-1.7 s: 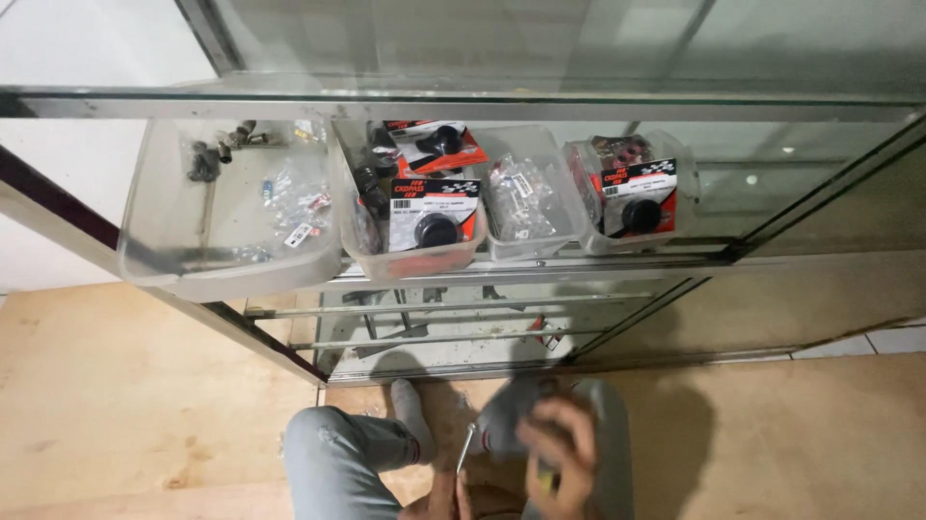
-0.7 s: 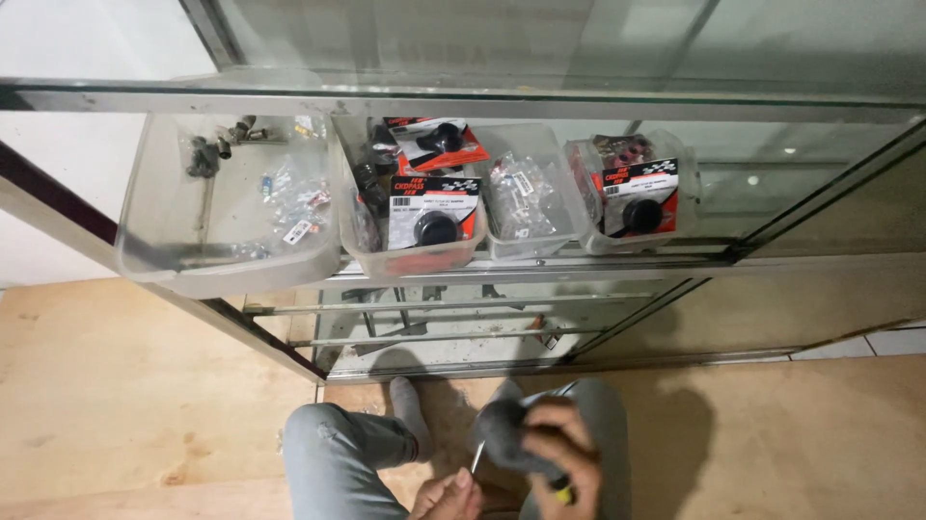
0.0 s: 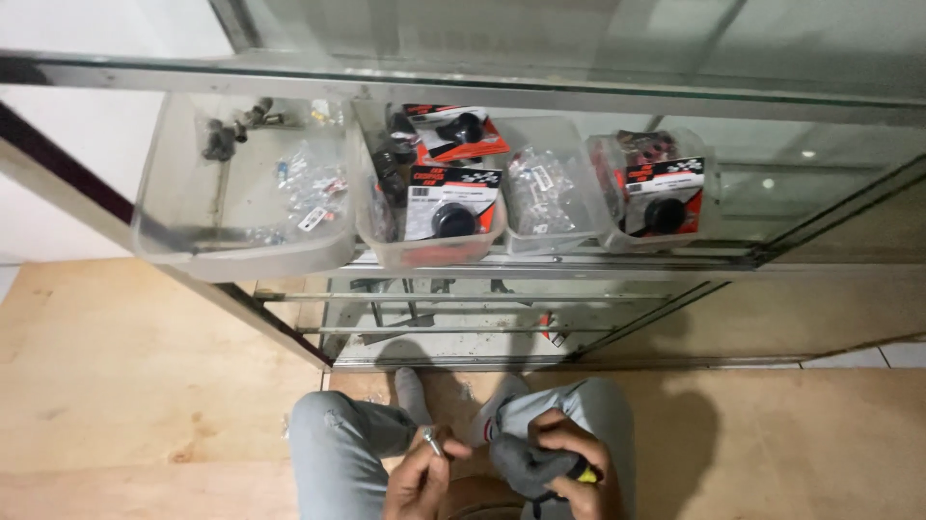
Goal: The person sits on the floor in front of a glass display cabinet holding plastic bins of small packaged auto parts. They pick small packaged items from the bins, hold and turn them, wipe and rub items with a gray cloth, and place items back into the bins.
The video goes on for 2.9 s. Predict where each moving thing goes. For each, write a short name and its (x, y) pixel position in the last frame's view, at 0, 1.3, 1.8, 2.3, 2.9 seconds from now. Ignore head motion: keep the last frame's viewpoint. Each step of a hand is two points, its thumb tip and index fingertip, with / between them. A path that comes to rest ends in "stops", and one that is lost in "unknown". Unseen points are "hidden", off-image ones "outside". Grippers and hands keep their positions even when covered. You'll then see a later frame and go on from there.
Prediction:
gray cloth with yellow underside: (532, 465) (486, 468) (483, 473) (499, 437) (526, 408)
long silver bolt: (433, 443) hidden hidden hidden (470, 441)
left hand: (443, 457)/(455, 452) (448, 462)/(459, 473) (437, 478)/(450, 498) (450, 476)/(438, 502) (458, 471)/(457, 480)
right hand: (549, 488)/(539, 444) (507, 498)/(503, 480) (504, 490)/(511, 477) (502, 490)/(503, 467) (527, 437)/(525, 413)

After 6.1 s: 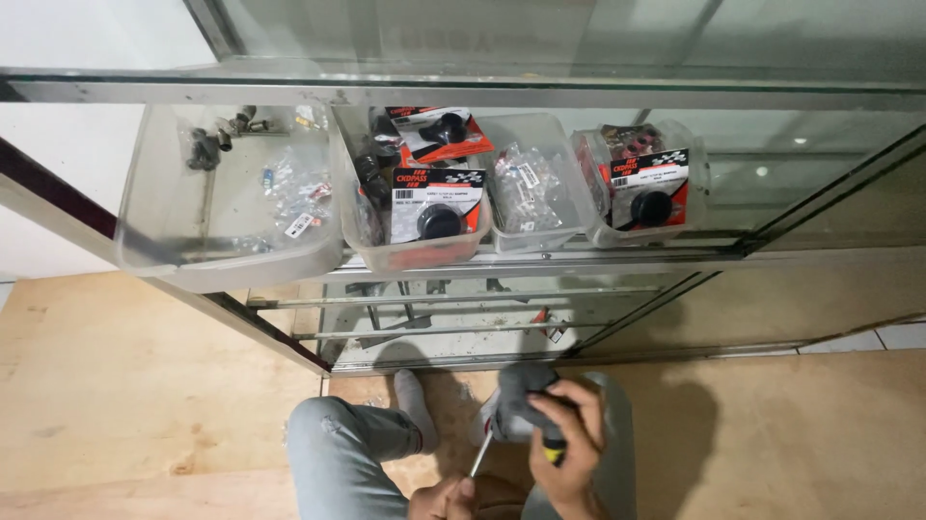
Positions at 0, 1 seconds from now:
long silver bolt: (480, 454) (439, 439)
left hand: (464, 483)/(467, 493) (433, 467)/(452, 473)

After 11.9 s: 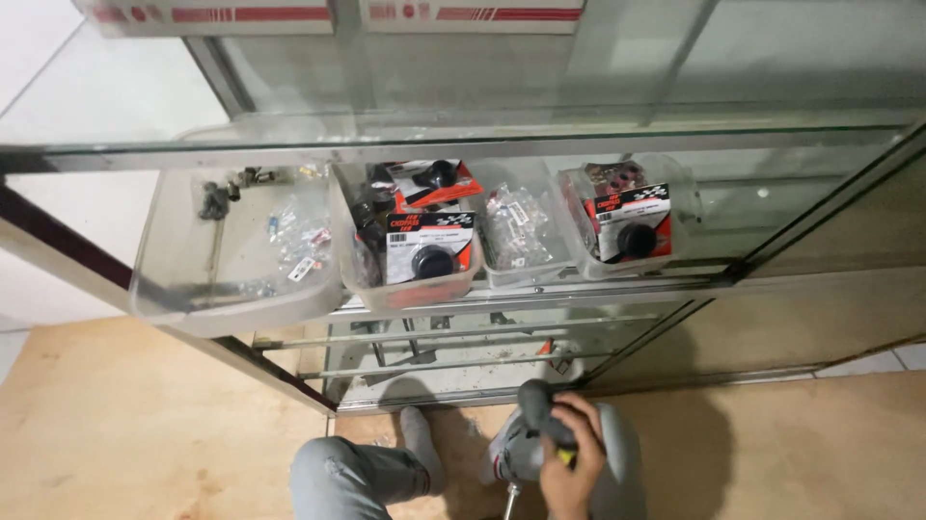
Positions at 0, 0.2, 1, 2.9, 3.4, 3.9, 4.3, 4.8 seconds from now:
gray cloth with yellow underside: (538, 419) (540, 420) (540, 416) hidden hidden hidden (530, 394) (482, 508)
long silver bolt: hidden hidden hidden hidden hidden hidden (175, 241) (473, 471)

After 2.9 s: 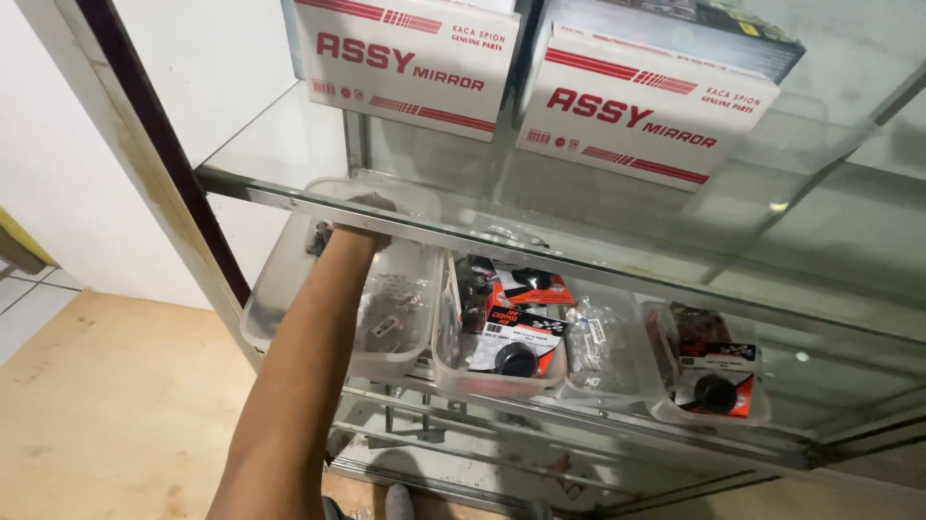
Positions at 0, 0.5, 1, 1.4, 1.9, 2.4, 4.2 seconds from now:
long silver bolt: hidden hidden hidden (305, 313) outside outside outside
left hand: (381, 237)/(380, 223) (404, 215)/(397, 206) (362, 262)/(362, 257) (312, 348)/(306, 354) outside outside outside

